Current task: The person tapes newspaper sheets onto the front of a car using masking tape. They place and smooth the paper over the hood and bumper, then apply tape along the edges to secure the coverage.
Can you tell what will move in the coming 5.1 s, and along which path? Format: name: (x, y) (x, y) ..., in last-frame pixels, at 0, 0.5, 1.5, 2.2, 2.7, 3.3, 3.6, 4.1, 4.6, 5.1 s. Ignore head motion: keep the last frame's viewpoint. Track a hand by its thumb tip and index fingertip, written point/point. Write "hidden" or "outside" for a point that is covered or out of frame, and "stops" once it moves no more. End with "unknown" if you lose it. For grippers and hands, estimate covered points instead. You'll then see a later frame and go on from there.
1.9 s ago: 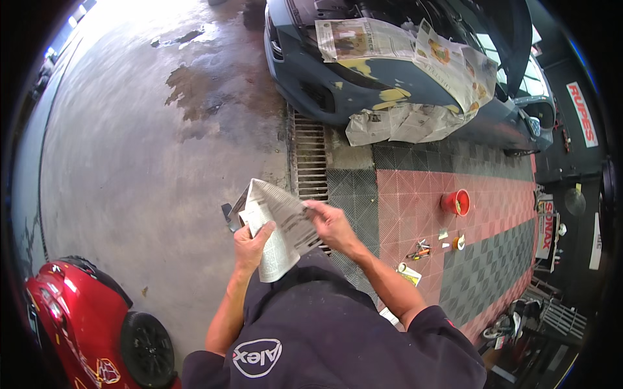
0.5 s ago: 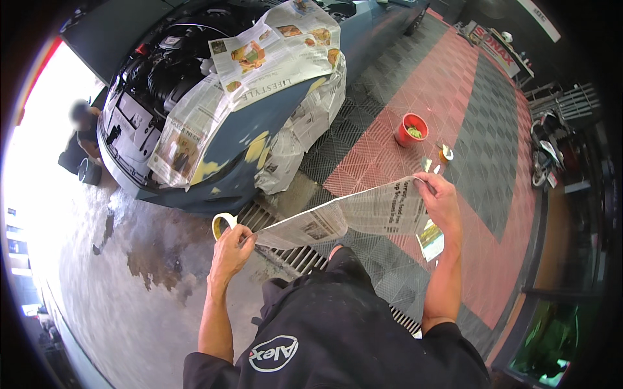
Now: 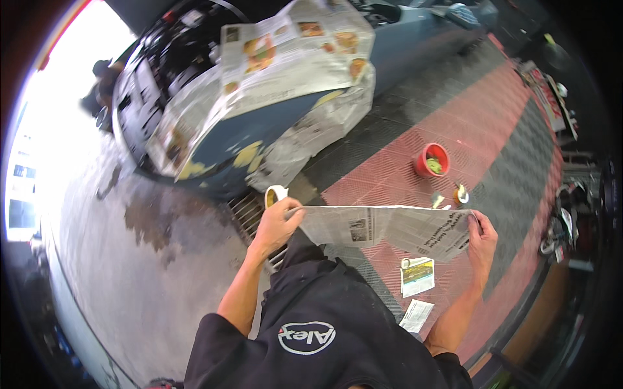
black-and-white newspaper sheet: (387, 229) (441, 117) (467, 30) (460, 11) (452, 17) stops
masking tape roll: (275, 197) (335, 75) (386, 22) (408, 17) outside outside outside outside outside (419, 5)
left hand: (302, 213)/(298, 209) (358, 85)/(354, 86) (403, 28)/(399, 30) (422, 22)/(420, 23) (452, 1)/outside outside outside outside outside (412, 18)/(409, 25)
right hand: (469, 218)/(468, 212) (511, 122)/(510, 121) (495, 13)/(493, 14) outside outside outside outside outside outside (433, 1)/outside

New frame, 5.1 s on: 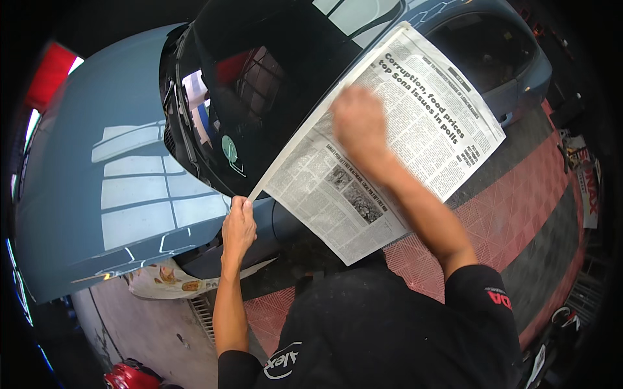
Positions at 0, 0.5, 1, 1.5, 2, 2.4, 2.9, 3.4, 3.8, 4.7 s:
black-and-white newspaper sheet: (394, 146) (386, 146) (393, 150) (298, 257) (184, 354) (156, 352) (138, 361) (130, 356) (126, 332) (144, 310)
masking tape roll: (266, 162) (238, 211) (229, 238) (218, 280) (174, 347) (161, 382) (128, 386) (114, 357) (111, 336) (117, 293)
left hand: (246, 200)/(248, 207) (270, 182)/(259, 197) (283, 199)/(276, 204) (247, 283)/(228, 276) (174, 343)/(181, 341) (162, 375)/(162, 371) (134, 371)/(121, 368) (122, 352)/(119, 351) (120, 337)/(117, 336) (127, 298)/(128, 296)
right hand: (340, 113)/(341, 103) (298, 214)/(293, 180) (283, 197)/(266, 176) (217, 189)/(218, 186) (166, 346)/(150, 351) (145, 346)/(139, 337) (136, 359)/(133, 355) (128, 349)/(125, 346) (136, 330)/(134, 328) (146, 311)/(142, 306)

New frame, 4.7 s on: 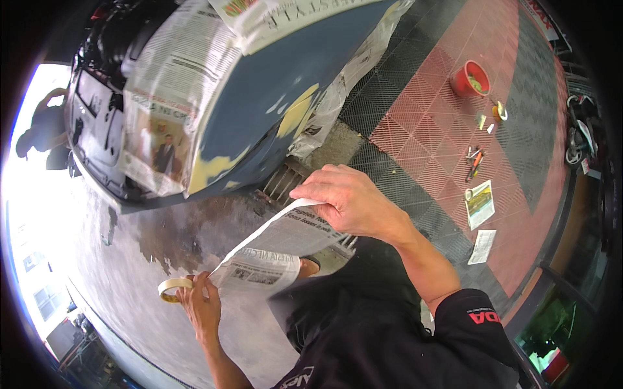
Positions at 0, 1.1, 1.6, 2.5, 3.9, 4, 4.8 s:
black-and-white newspaper sheet: (282, 245) (207, 230) (242, 204) (202, 231) (275, 181) (276, 181) (258, 198)
masking tape roll: (175, 290) (177, 252) (172, 244) (162, 267) (208, 201) (209, 200) (200, 211)
left hand: (204, 282)/(204, 276) (197, 239)/(196, 234) (195, 233)/(194, 230) (181, 242)/(177, 239) (241, 181)/(234, 176) (242, 180)/(236, 177) (228, 192)/(223, 192)
right hand: (314, 206)/(296, 196) (237, 222)/(228, 193) (254, 192)/(252, 190) (219, 218)/(216, 212) (281, 149)/(272, 138) (283, 146)/(275, 133) (272, 159)/(279, 151)

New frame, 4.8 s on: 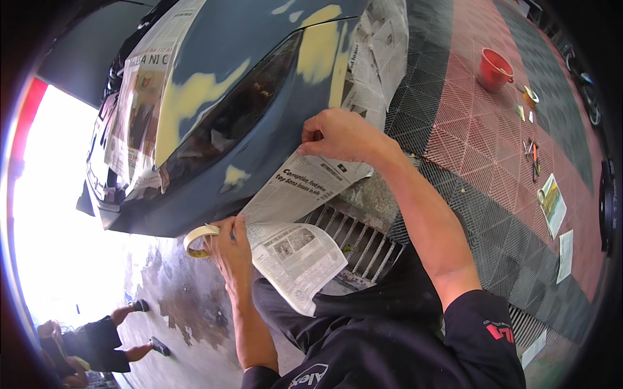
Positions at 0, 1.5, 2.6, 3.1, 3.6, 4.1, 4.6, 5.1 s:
black-and-white newspaper sheet: (287, 222) (269, 219) stops
masking tape roll: (201, 241) (246, 151) (248, 143) (273, 148) (256, 132) (272, 129) (263, 138) (268, 144)
short strip of masking tape: hidden (289, 95) (299, 95) (321, 86) (300, 73) (309, 60) (303, 65) (304, 64)
left hand: (243, 216)/(238, 220) (277, 144)/(258, 125) (320, 121)/(295, 102) (315, 103)/(306, 86) (295, 90)/(295, 79) (297, 86)/(302, 63) (292, 90)/(294, 70) (295, 96)/(297, 71)
right hand: (304, 150)/(313, 143) (316, 49)/(306, 43) (331, 104)/(314, 78) (337, 85)/(329, 74) (346, 61)/(336, 49) (315, 40)/(319, 60) (319, 39)/(315, 67) (320, 40)/(319, 58)

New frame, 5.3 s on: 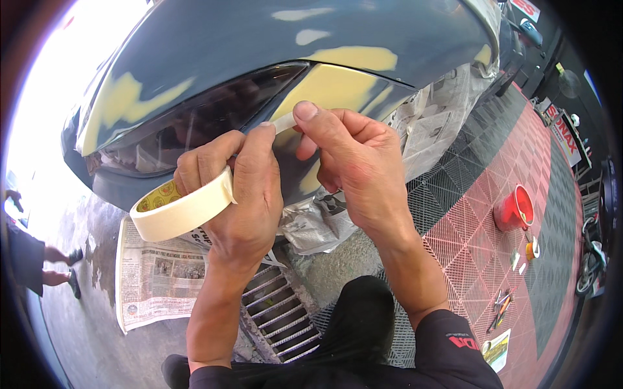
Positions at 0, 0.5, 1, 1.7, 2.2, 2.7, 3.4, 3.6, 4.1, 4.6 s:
masking tape roll: (182, 205) (169, 211) (165, 201) (181, 211) (166, 202) (170, 176) (159, 175) stops
short strip of masking tape: (283, 123) (282, 109) (272, 115) (277, 113) (282, 106) (276, 107) (274, 104) (275, 102) (282, 98) (276, 102)
left hand: (259, 149)/(270, 124) (246, 146)/(248, 132) (238, 160)/(241, 138) (242, 167)/(251, 137) (238, 161)/(233, 140) (247, 147)/(243, 138) (237, 141)/(235, 137) stops
right hand: (306, 104)/(300, 132) (314, 78)/(316, 100) (303, 76)/(310, 91) (317, 70)/(322, 91) (324, 65)/(333, 83) (313, 67)/(322, 89) (311, 66)/(326, 98) (310, 63)/(327, 97) (313, 91)/(320, 82) (312, 75)/(317, 74)

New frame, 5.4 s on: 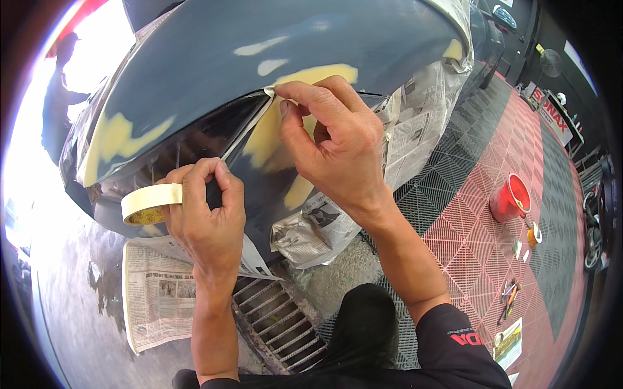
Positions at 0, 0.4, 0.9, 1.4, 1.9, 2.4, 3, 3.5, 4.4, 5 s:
masking tape roll: (152, 203) (152, 205) (154, 206) (154, 209) (153, 207) (153, 206) (139, 213) (170, 173) (152, 190) (136, 236)
short strip of masking tape: (249, 126) (247, 130) (248, 131) (246, 134) (247, 130) (248, 128) (248, 128) (267, 97) (250, 122) (239, 131)
left hand: (218, 169)/(216, 164) (218, 169)/(218, 163) (220, 170)/(219, 164) (219, 170)/(218, 164) (218, 170)/(217, 164) (219, 170)/(215, 164) (213, 172)/(203, 168) (228, 144)/(259, 100) (236, 145)/(230, 137) (202, 178)/(189, 180)
right hand: (290, 107)/(281, 86) (286, 112)/(274, 92) (288, 120)/(269, 92) (294, 134)/(269, 88) (287, 123)/(276, 95) (286, 113)/(282, 96) (299, 112)/(294, 91) (303, 125)/(302, 101) (275, 115)/(276, 95) (263, 121)/(277, 98)

